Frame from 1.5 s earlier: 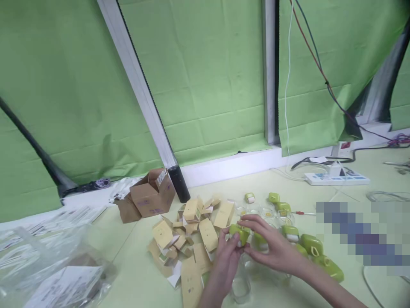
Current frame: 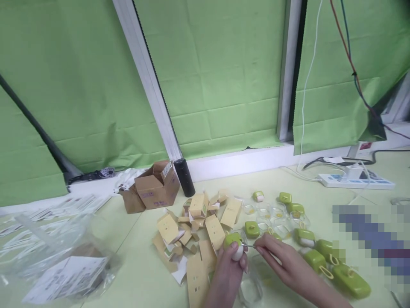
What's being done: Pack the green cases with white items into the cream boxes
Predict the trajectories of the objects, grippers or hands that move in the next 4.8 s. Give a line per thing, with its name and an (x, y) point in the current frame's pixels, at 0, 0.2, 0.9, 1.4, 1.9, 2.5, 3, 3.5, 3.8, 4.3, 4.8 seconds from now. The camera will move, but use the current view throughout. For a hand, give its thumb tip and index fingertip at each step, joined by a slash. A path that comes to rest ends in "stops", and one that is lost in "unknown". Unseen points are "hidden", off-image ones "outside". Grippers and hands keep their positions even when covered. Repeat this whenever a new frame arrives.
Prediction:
green case: (232, 242) (237, 243) (249, 260) (253, 265) (250, 267) (253, 263) (251, 277) (258, 276) (259, 248) (243, 249) (254, 276)
small red-handled screwdriver: (255, 247) (258, 248) hidden hidden hidden hidden (279, 255) (256, 249) (260, 249) (267, 248) (276, 258)
white rounded item: (238, 252) (249, 251) (284, 278) hidden hidden hidden (277, 292) (272, 292) (275, 284) (273, 300) (273, 300)
yellow loop strap: hidden hidden hidden (251, 252) (247, 255) (247, 254) (250, 262) (265, 262) (267, 237) (258, 248) hidden
left hand: (235, 242)/(236, 246) (240, 243)/(243, 249) (257, 266)/(260, 267) (267, 281)/(259, 259) (265, 285)/(259, 279) (269, 273)/(267, 287) (272, 290)/(249, 264) outside/(247, 257) (266, 294)/(252, 256) (252, 258)/(243, 240) (251, 270)/(252, 260)
right hand: (260, 250)/(256, 252) (263, 253)/(256, 253) (277, 270)/(254, 253) (283, 280)/(262, 260) (279, 285)/(257, 264) (277, 280)/(259, 258) (264, 272)/(253, 243) (252, 275)/(256, 272) (253, 242)/(256, 249) (252, 260)/(244, 244) (258, 263)/(259, 271)

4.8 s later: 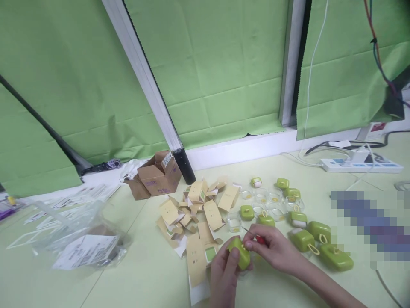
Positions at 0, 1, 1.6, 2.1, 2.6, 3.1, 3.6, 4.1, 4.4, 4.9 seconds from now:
green case: (240, 252) (235, 236) (237, 226) (224, 232) stops
green case: (266, 221) (266, 221) (266, 221) (261, 225) (257, 229) (237, 247) (246, 255) (251, 246) (257, 252) (254, 244)
small red-handled screwdriver: (258, 238) (254, 239) (253, 234) (262, 225) (270, 216) (256, 258) hidden hidden hidden hidden
white rounded item: hidden hidden hidden hidden (256, 238) (244, 259) (254, 270) (259, 260) (267, 266) (264, 256)
yellow loop strap: hidden hidden hidden hidden hidden hidden hidden hidden (254, 237) (248, 232)
left hand: (237, 247)/(241, 239) (232, 237)/(232, 225) (232, 253)/(235, 252) (240, 263)/(233, 245) (246, 237)/(238, 219) (240, 247)/(245, 250) (248, 256)/(258, 261) (254, 246)/(258, 250) (266, 260)/(260, 251) (262, 252)/(252, 237)
right hand: (244, 241)/(246, 248) (240, 245)/(234, 232) (239, 238)/(237, 223) (254, 218)/(251, 215) (259, 214)/(260, 219) (265, 268)/(255, 267) (273, 272)/(253, 248) (280, 262)/(257, 239) (289, 271)/(271, 250) (285, 265)/(264, 241)

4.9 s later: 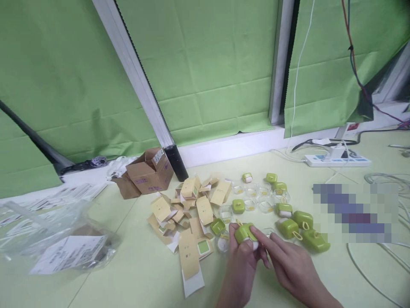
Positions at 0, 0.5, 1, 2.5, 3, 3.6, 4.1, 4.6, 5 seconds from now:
green case: (244, 234) (246, 226) (254, 205) (243, 214) (245, 210) (249, 216) (258, 202) (255, 207) (252, 211)
green case: (288, 228) (288, 228) (288, 228) (288, 228) (288, 228) (288, 228) (286, 226) (284, 225) (265, 226)
small red-handled screwdriver: hidden (259, 212) (268, 198) (265, 223) (266, 225) (267, 227) (275, 208) (277, 222) (280, 236)
white rounded item: (254, 245) (245, 237) (246, 233) hidden (247, 236) (247, 236) (247, 236) (247, 236) hidden
yellow loop strap: (239, 223) (246, 214) hidden hidden hidden (254, 214) (250, 225) (251, 216) hidden
left hand: (251, 240)/(243, 227) (252, 237)/(237, 208) (253, 235)/(248, 218) (247, 216)/(242, 210) (251, 217)/(246, 210) (249, 222)/(251, 216) (248, 227)/(249, 227) (253, 228)/(257, 220) (259, 210)/(267, 219)
right hand: (272, 250)/(254, 230) (244, 210)/(249, 220) (257, 195)/(258, 204) (249, 223)/(242, 210) (254, 214)/(245, 208) (253, 228)/(246, 208) (258, 210)/(256, 197) (297, 232)/(284, 222) (281, 232)/(265, 216)

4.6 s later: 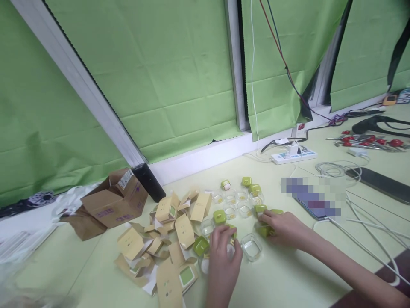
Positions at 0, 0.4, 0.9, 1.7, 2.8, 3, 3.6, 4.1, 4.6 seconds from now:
green case: (232, 219) (230, 223) (228, 229) stops
green case: (264, 228) (243, 240) (243, 257) (256, 230) (249, 242) (250, 243) (257, 250) (252, 217) (255, 227)
small red-handled screwdriver: (255, 230) (259, 244) (265, 266) (275, 229) (273, 240) (273, 240) (275, 246) (286, 237) (294, 231)
white rounded item: hidden hidden (243, 267) (248, 238) hidden hidden hidden (242, 242) (242, 242)
white rounded item: hidden hidden (295, 242) (295, 242) (295, 242) (295, 242) (295, 242) (295, 242) (277, 252)
yellow loop strap: hidden hidden hidden hidden (258, 236) (258, 236) (262, 250) (252, 243) (249, 243)
yellow loop strap: (286, 230) (286, 230) (286, 230) hidden hidden hidden hidden hidden (277, 224)
left hand: (234, 242)/(238, 232) (236, 223)/(246, 229) (253, 265)/(240, 249) (259, 243)/(247, 224) (253, 241)/(253, 231) (254, 247)/(256, 236) (263, 253)/(265, 248) (258, 256)/(254, 230) (255, 241)/(256, 235)
right hand: (275, 234)/(263, 227) (259, 242)/(242, 228) (264, 276)/(240, 252) (263, 241)/(257, 228) (258, 239)/(253, 240) (257, 238)/(256, 243) (268, 271)/(248, 233) (256, 226)/(246, 214) (288, 243)/(279, 227)

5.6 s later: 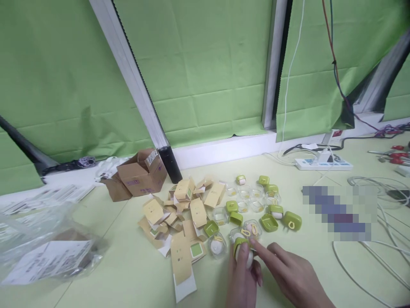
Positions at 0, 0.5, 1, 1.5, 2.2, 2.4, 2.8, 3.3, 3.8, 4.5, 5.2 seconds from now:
green case: (241, 248) (243, 247) (241, 236) (220, 200) (224, 200) (221, 201) (219, 211) (221, 212) (291, 194) (289, 204) (289, 204)
green case: (292, 221) (292, 221) (292, 221) (292, 221) (292, 221) (292, 221) (292, 221) (292, 221) (292, 221) (292, 224) (248, 240)
small red-handled screwdriver: hidden hidden (260, 247) (247, 226) (234, 204) (232, 204) (236, 207) (236, 211) (261, 213) (298, 216) (267, 248)
white rounded item: (248, 258) (250, 259) (243, 247) (219, 209) hidden hidden hidden hidden (219, 214) stops
white rounded item: hidden hidden hidden hidden hidden hidden hidden hidden hidden (289, 232) (256, 251)
yellow loop strap: hidden hidden hidden hidden (228, 200) (226, 200) (225, 204) (225, 209) (224, 211) (223, 215) (223, 215)
yellow loop strap: (291, 225) (291, 225) (291, 225) (291, 225) (291, 225) (291, 225) (291, 225) (291, 225) (291, 225) (299, 217) hidden
left hand: (246, 244)/(246, 245) (244, 248)/(245, 246) (251, 244)/(236, 226) (228, 213)/(219, 192) (221, 219)/(219, 207) (218, 208)/(219, 205) (219, 210)/(224, 209) (221, 210)/(226, 213) (217, 211)/(218, 209) (270, 238)/(259, 221) (250, 239)/(256, 247)
right hand: (272, 258)/(252, 240) (264, 265)/(254, 246) (267, 255)/(257, 237) (220, 198)/(221, 202) (222, 201)/(223, 201) (221, 203)/(220, 202) (224, 206)/(222, 209) (223, 226)/(216, 206) (290, 195)/(293, 191) (292, 220)/(285, 215) (272, 261)/(266, 263)

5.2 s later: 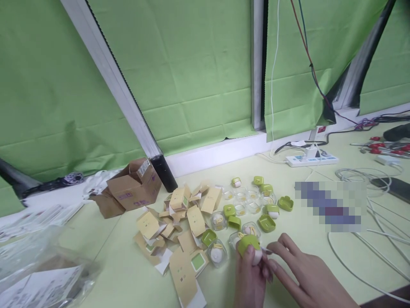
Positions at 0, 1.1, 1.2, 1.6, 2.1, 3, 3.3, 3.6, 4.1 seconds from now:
green case: (247, 246) (256, 251) (257, 251) (251, 243) (271, 192) (254, 197) (252, 208) (256, 205) (285, 188)
small red-handled screwdriver: (267, 252) (276, 263) (278, 264) (286, 234) (281, 220) (273, 199) (272, 205) (275, 202) (300, 188)
white rounded item: (256, 256) (265, 262) (267, 263) (264, 234) (261, 208) hidden hidden hidden (259, 202)
yellow loop strap: hidden (245, 241) (246, 241) (242, 233) (272, 186) hidden hidden hidden (259, 193)
left hand: (249, 244)/(256, 251) (264, 253)/(251, 241) (267, 255)/(253, 242) (267, 247)/(243, 230) (268, 218)/(256, 193) (256, 198)/(259, 196) (260, 206)/(258, 206) (261, 200)/(263, 202) (258, 194)/(258, 193)
right hand: (272, 264)/(268, 267) (279, 260)/(264, 241) (279, 262)/(264, 242) (280, 244)/(266, 223) (265, 190)/(270, 198) (262, 196)/(256, 193) (259, 205)/(264, 215) (260, 202)/(263, 211) (283, 191)/(286, 188)

